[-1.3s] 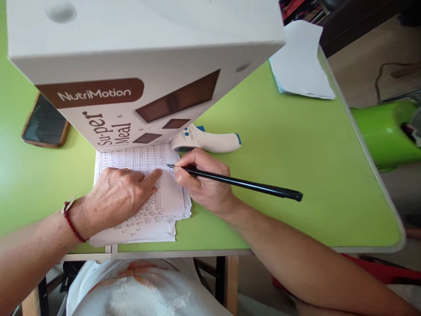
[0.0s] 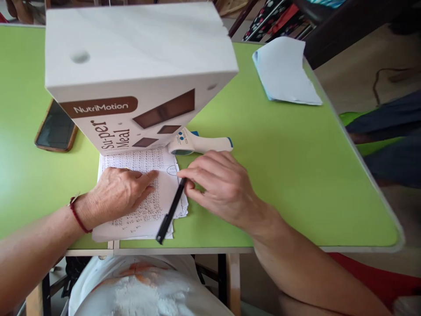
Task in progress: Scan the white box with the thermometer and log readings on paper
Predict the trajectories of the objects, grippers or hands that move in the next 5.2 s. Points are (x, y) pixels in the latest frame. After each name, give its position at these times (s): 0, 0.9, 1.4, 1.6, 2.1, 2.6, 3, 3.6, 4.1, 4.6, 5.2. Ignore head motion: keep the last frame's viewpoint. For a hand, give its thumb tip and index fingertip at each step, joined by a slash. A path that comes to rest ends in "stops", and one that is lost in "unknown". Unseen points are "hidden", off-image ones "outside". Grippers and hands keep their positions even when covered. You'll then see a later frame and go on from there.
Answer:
white NutriMotion box: (139, 88) (139, 88) (144, 90) (145, 91) (164, 122) (171, 147) (173, 148) (175, 141) (137, 96) (140, 91) (140, 89)
white and blue infrared thermometer: (196, 143) (191, 145) (190, 146) (194, 144) hidden (258, 214) (253, 216) (246, 211) (213, 162) (188, 152) (187, 150)
black pen: (172, 211) (161, 187) stops
left hand: (149, 186)/(152, 176) (117, 146)/(0, 57) unknown
right hand: (189, 174)/(178, 179) (189, 155)/(194, 127) (192, 155)/(189, 135) (193, 154)/(197, 135) (284, 252)/(230, 197) (231, 273)/(205, 217) (232, 268)/(202, 206) (222, 263)/(200, 207) (209, 189)/(210, 152) (194, 159)/(187, 145) (196, 160)/(187, 142)

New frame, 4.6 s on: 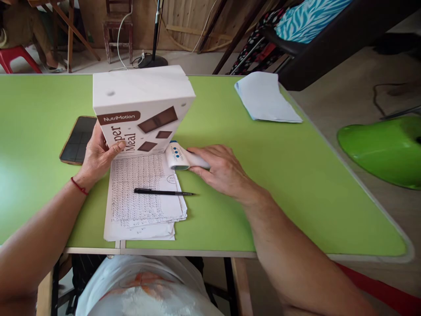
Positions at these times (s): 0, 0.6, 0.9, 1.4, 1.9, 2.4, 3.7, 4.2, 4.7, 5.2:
black pen: (164, 192) (164, 192) (164, 192) (164, 192) (260, 171) (225, 189) (223, 190) (224, 190) (225, 190) (228, 188)
left hand: (129, 143)/(119, 118) (130, 148)/(120, 126) (127, 154)/(119, 128) (127, 151)/(116, 124) (155, 191)/(156, 189) (158, 198)/(157, 188) stops
right hand: (190, 164)/(184, 153) (193, 165)/(184, 151) (194, 166)/(183, 151) (185, 180)/(180, 175) (191, 174)/(193, 176) (172, 179)/(177, 184) (170, 179)/(176, 187) (170, 179)/(177, 187) (171, 179)/(178, 186) (174, 178)/(179, 185)

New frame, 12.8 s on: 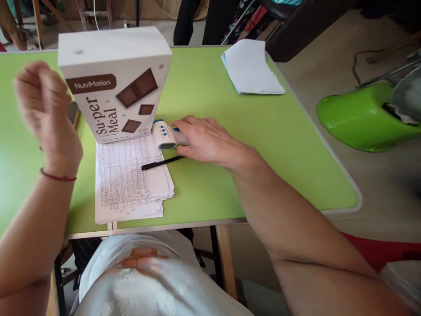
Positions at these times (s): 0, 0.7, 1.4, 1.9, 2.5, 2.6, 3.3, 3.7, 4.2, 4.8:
white NutriMotion box: (117, 86) (124, 86) (134, 85) (135, 84) (125, 63) (125, 70) (126, 80) (130, 84) (131, 92) (132, 88)
white and blue infrared thermometer: (171, 136) (156, 147) (153, 157) (157, 155) (151, 134) (162, 126) (176, 128) stops
black pen: (164, 162) (164, 162) (164, 162) (164, 162) (164, 162) (164, 162) (164, 162) (224, 138) (203, 160) (201, 165)
right hand: (177, 147)/(171, 131) (146, 164)/(151, 159) (144, 174)/(148, 173) (147, 173)/(152, 174) (153, 156)/(153, 135) (161, 146)/(163, 121) (177, 155)/(172, 154) (177, 143)/(181, 144) (160, 162)/(164, 164) (158, 166)/(161, 169)

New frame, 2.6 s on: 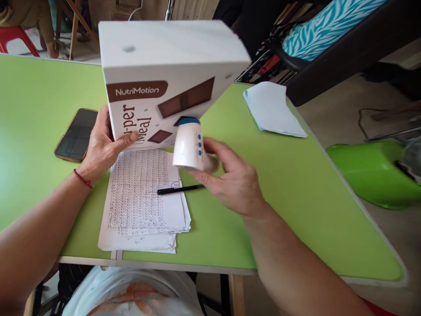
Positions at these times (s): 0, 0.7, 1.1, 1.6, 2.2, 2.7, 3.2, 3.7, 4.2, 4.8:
white NutriMotion box: (164, 86) (159, 96) (160, 100) (160, 108) (162, 105) stops
white and blue infrared thermometer: (192, 149) (201, 153) stops
black pen: (182, 189) (182, 189) (267, 179) (230, 195) (227, 200) (228, 198) (230, 196) (230, 199) (232, 196) (232, 196)
left hand: (140, 139)/(125, 109) (142, 142)/(127, 112) (140, 147)/(120, 101) (142, 148)/(124, 108) (140, 148)/(123, 105) (141, 147)/(123, 106) (138, 146)/(122, 106) (141, 148)/(123, 106) (136, 147)/(119, 99) (137, 148)/(120, 98)
right hand: (187, 170)/(193, 144) (199, 181)/(193, 179) (209, 171)/(215, 174) (181, 187)/(185, 189) (177, 190)/(181, 194) (178, 189)/(182, 193) (179, 189)/(182, 193) (179, 189)/(184, 194) stops

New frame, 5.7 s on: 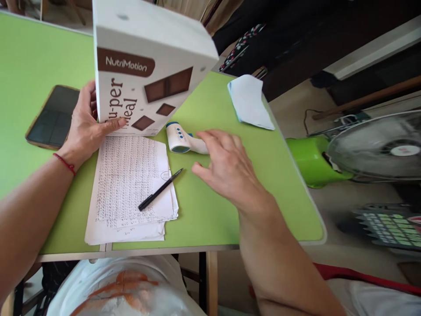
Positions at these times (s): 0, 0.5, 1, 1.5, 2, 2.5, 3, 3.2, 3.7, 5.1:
white NutriMotion box: (148, 73) (146, 71) (158, 81) (161, 83) (163, 84) (161, 84) (163, 83) (165, 89) (163, 94) (163, 94)
white and blue infrared thermometer: (187, 141) (216, 139) (175, 155) (173, 157) (172, 158) (194, 141) (191, 149) (192, 153) stops
black pen: (160, 190) (160, 190) (160, 190) (160, 190) (160, 190) (160, 190) (160, 190) (164, 196) (206, 175) (212, 189)
left hand: (129, 129)/(108, 85) (129, 122)/(113, 100) (140, 124)/(120, 114) (142, 128)/(121, 114) (141, 128)/(123, 114) (136, 134)/(118, 97) (137, 150)/(122, 102) (136, 154)/(123, 99) (133, 152)/(123, 101) (133, 150)/(127, 102)
right hand: (195, 160)/(189, 136) (195, 166)/(200, 146) (163, 178)/(163, 169) (162, 180)/(157, 166) (162, 181)/(157, 167) (183, 174)/(184, 149) (190, 159)/(189, 144) (184, 180)/(176, 182) (166, 179)/(169, 178) (166, 181)/(174, 187)

